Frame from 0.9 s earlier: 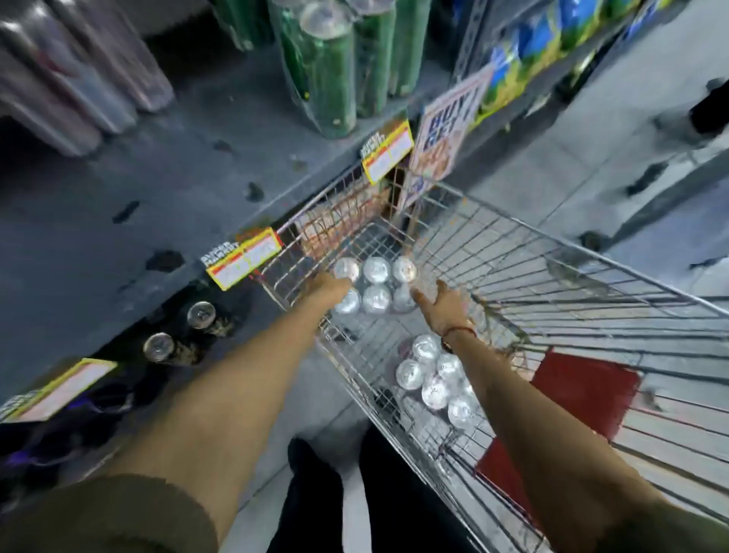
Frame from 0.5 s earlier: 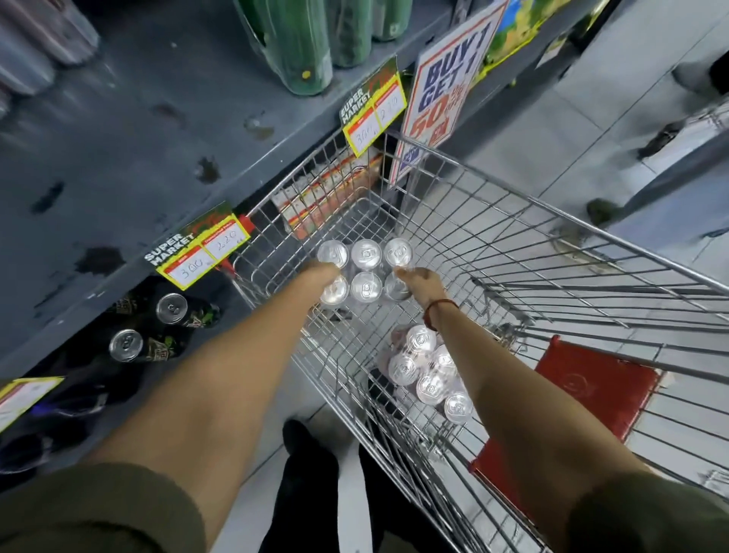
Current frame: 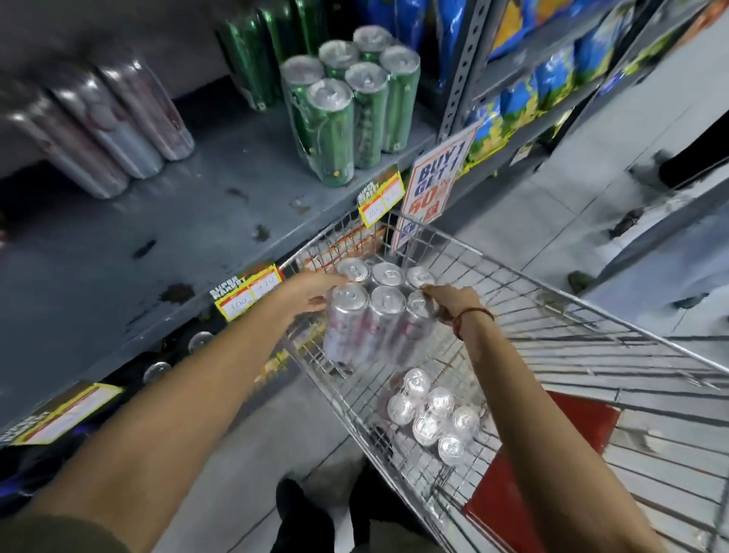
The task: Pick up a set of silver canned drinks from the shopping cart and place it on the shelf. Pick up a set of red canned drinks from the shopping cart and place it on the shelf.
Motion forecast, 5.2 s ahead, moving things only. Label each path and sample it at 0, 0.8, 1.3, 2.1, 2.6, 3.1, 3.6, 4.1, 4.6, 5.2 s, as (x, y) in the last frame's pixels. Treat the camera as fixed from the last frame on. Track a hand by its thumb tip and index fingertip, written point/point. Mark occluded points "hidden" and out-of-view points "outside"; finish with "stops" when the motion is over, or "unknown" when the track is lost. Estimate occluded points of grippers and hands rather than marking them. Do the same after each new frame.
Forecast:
six-pack of silver cans: (379, 310) (221, 198) (177, 194) (195, 185) stops
six-pack of red Coca-Cola cans: (432, 420) (432, 420) (432, 420) (432, 420) (435, 414) (440, 376) (313, 304) outside outside outside
left hand: (353, 284)/(346, 283) (133, 155)/(115, 170) (95, 162)/(52, 193) (394, 365)/(386, 348) (417, 394)/(400, 383) (413, 355)/(399, 349) (278, 258)/(261, 266) outside outside outside
right hand: (420, 283)/(433, 296) (236, 130)/(267, 139) (186, 129)/(221, 147) (452, 395)/(460, 404) (454, 421)/(458, 440) (466, 382)/(471, 395) (371, 262)/(408, 280) outside/(38, 265) outside outside/(14, 285)

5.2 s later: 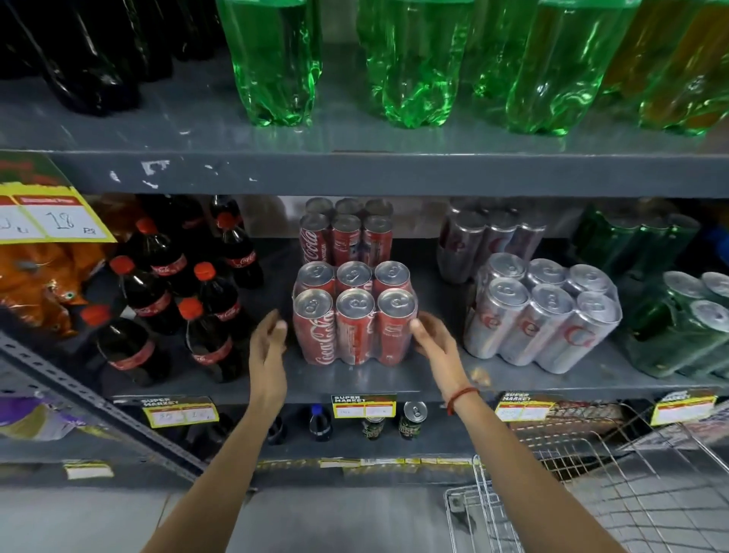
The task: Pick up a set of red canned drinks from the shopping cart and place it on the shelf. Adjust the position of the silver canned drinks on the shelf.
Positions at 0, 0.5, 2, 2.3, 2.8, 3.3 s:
six-pack of silver cans: (541, 314) (541, 314) (541, 314) (541, 314) (537, 312) (537, 329)
six-pack of red Coca-Cola cans: (354, 312) (355, 314) (346, 328) stops
left hand: (286, 321)/(279, 311) (329, 362)/(307, 330) (355, 381)/(317, 363) (473, 374)/(457, 338) (501, 359)/(474, 318) (501, 387)/(471, 336)
right hand: (403, 320)/(411, 315) (379, 371)/(400, 329) (440, 371)/(459, 349) (549, 378)/(571, 373) (542, 372)/(575, 341) (549, 381)/(579, 349)

